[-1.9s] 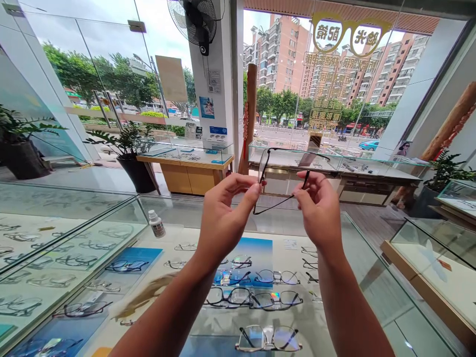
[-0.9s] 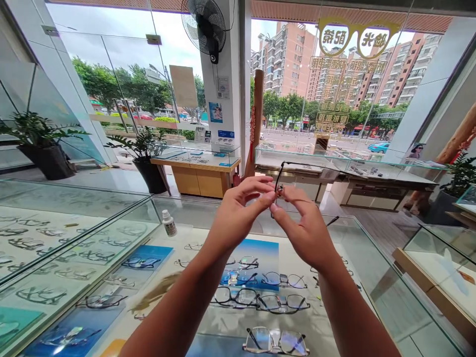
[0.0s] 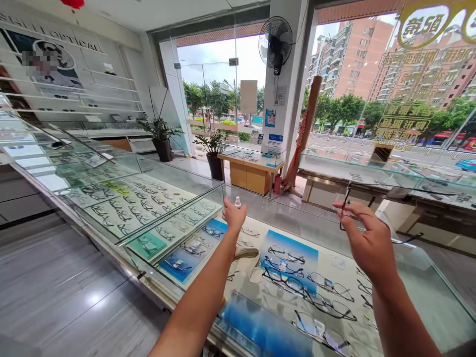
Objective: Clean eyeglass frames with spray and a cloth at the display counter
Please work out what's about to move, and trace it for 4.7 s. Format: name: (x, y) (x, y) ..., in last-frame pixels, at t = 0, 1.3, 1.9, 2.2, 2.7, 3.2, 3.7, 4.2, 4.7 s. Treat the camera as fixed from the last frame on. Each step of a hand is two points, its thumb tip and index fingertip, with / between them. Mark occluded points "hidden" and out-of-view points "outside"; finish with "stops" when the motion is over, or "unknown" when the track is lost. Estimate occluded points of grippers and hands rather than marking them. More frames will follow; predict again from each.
thin dark-framed eyeglasses: (345, 206) (341, 241) (330, 240) (331, 240) (348, 240) stops
small white spray bottle: (237, 205) (305, 232) (319, 243) (321, 242) (327, 252) (279, 209) (268, 215) (273, 221) (273, 221)
beige cleaning cloth: (247, 258) (247, 258) (247, 258) (247, 258) (247, 258) (247, 258) (247, 258) (247, 258) (278, 235)
left hand: (244, 205)/(228, 197) (300, 213)/(305, 241) (325, 233)/(313, 247) (324, 232)/(314, 247) (335, 253)/(319, 262) (281, 212)/(279, 210) (272, 223)/(268, 218) (268, 250)/(266, 237) (275, 219)/(274, 218)
right hand: (342, 213)/(334, 208) (342, 244)/(333, 250) (333, 248)/(326, 256) (335, 247)/(327, 255) (349, 242)/(341, 246) (350, 242)/(344, 245) (349, 243)/(342, 246) stops

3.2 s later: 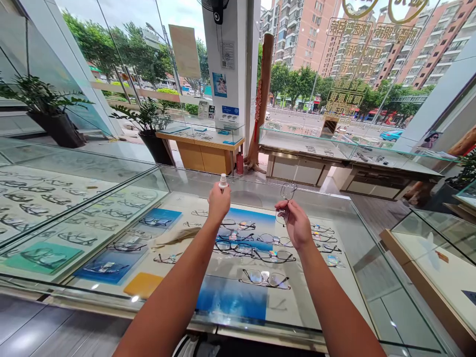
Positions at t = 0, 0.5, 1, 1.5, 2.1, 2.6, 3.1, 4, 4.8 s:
thin dark-framed eyeglasses: (287, 200) (285, 200) (287, 202) (287, 203) (287, 200) (282, 201) (271, 207) (269, 209) (269, 212)
small white spray bottle: (223, 184) (214, 194) stops
beige cleaning cloth: (181, 236) (181, 236) (181, 236) (209, 210) (248, 207) (254, 207) (260, 206) (264, 204) (270, 206)
left hand: (228, 188)/(227, 187) (223, 201)/(218, 197) (213, 229)/(212, 216) (210, 194)/(212, 194) (252, 187)/(248, 193) (261, 193)/(256, 195) (263, 199)/(260, 199) (268, 200)/(260, 205) (271, 209)/(270, 205)
right hand: (288, 203)/(283, 207) (287, 204)/(282, 207) (287, 204)/(282, 207) (287, 203)/(281, 206) (287, 202)/(281, 207) (283, 205)/(278, 210) (272, 211)/(269, 219) (268, 214)/(266, 223) (267, 219)/(263, 217)

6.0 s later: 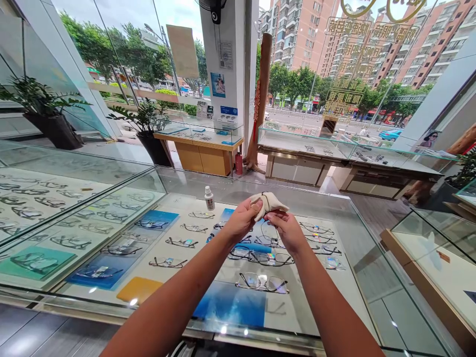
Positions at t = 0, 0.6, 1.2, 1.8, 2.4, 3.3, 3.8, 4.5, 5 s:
thin dark-framed eyeglasses: (268, 213) (265, 214) (262, 216) (264, 214) (289, 204) (281, 204) (280, 203) (277, 204) (274, 202)
beige cleaning cloth: (269, 204) (268, 207) (266, 209) (267, 209) (269, 206) (276, 222) (275, 222) (270, 222) (270, 217)
left hand: (265, 202)/(269, 200) (261, 198)/(264, 208) (263, 198)/(264, 205) (266, 203)/(267, 203) (264, 199)/(269, 205) (278, 214)/(283, 217) (280, 217)/(280, 218) (276, 211)/(279, 217) (278, 221)/(280, 214)
right hand: (267, 215)/(266, 216) (265, 219)/(264, 216) (257, 223)/(258, 220) (262, 219)/(262, 219) (292, 203)/(291, 204) (283, 206)/(280, 210) (281, 206)/(279, 211) (276, 208)/(270, 210) (278, 210)/(269, 208)

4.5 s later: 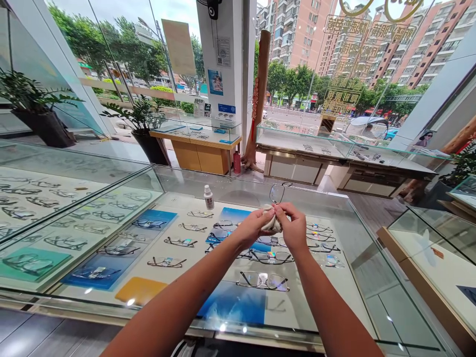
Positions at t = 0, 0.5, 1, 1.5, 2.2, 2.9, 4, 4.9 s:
thin dark-framed eyeglasses: (277, 202) (274, 201) (279, 202) (278, 201) (279, 202) (279, 201) (253, 215) (265, 217)
beige cleaning cloth: (271, 220) (270, 216) (274, 219) (274, 218) (273, 221) (275, 219) (256, 212) (266, 204)
left hand: (276, 210)/(279, 215) (278, 219)/(280, 212) (281, 223)/(283, 215) (275, 211)/(280, 215) (274, 208)/(275, 217) (274, 208)/(275, 217) (261, 202)/(260, 210) (260, 198)/(267, 205)
right hand: (276, 206)/(270, 209) (278, 208)/(269, 207) (280, 204)/(276, 205) (279, 205)/(275, 207) (278, 207)/(277, 207) (279, 205)/(278, 207) (267, 216)/(263, 213) (268, 215)/(266, 220)

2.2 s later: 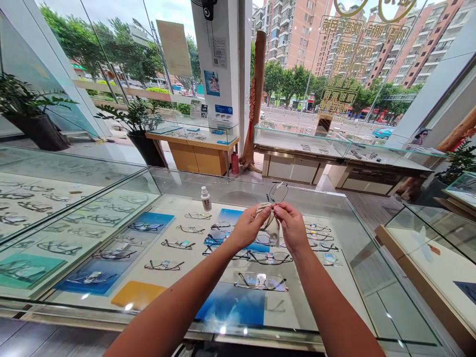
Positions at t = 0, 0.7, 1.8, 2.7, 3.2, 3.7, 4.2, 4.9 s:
thin dark-framed eyeglasses: (276, 202) (276, 201) (250, 216) (262, 217) (263, 218) (261, 220) (258, 223) (257, 223)
beige cleaning cloth: (270, 221) (272, 219) (254, 212) (264, 205) (268, 205) (267, 207) (268, 209) (265, 211)
left hand: (271, 208)/(272, 217) (271, 208)/(273, 217) (259, 202)/(258, 210) (257, 198)/(264, 205) (258, 202)/(267, 208) (260, 204)/(266, 215) (265, 211)/(263, 214) (261, 201)/(261, 212)
right hand: (275, 207)/(274, 207) (277, 205)/(276, 207) (265, 216)/(260, 213) (265, 215)/(263, 220) (268, 215)/(266, 221) (265, 215)/(263, 223) (262, 219)/(262, 222) (261, 220)/(262, 221)

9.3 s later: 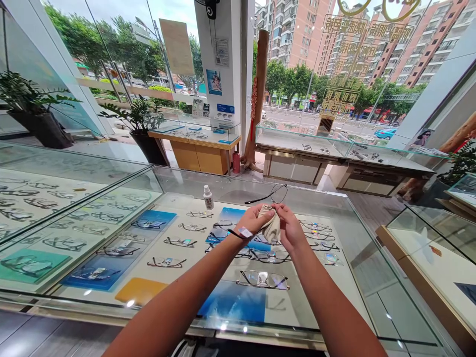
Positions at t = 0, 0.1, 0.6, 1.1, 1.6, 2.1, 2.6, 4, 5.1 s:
thin dark-framed eyeglasses: (275, 204) (275, 204) (273, 203) (279, 204) (293, 204) (285, 202) (291, 201) (301, 199) (299, 198)
beige cleaning cloth: (271, 224) (271, 224) (272, 223) (271, 221) (248, 200) (258, 203) (265, 217) (276, 218) (229, 197)
left hand: (277, 214)/(275, 212) (277, 213)/(274, 211) (276, 213)/(278, 210) (271, 209)/(271, 216) (237, 191)/(240, 190) (249, 200)/(246, 198) (263, 213)/(261, 212) (276, 221)/(267, 224) (257, 201)/(257, 194)
right hand: (276, 206)/(275, 207) (276, 206)/(276, 207) (275, 206)/(274, 207) (281, 202)/(281, 204) (295, 198)/(295, 200) (286, 201)/(288, 203) (290, 199)/(292, 200) (300, 195)/(302, 197) (301, 199)/(302, 199)

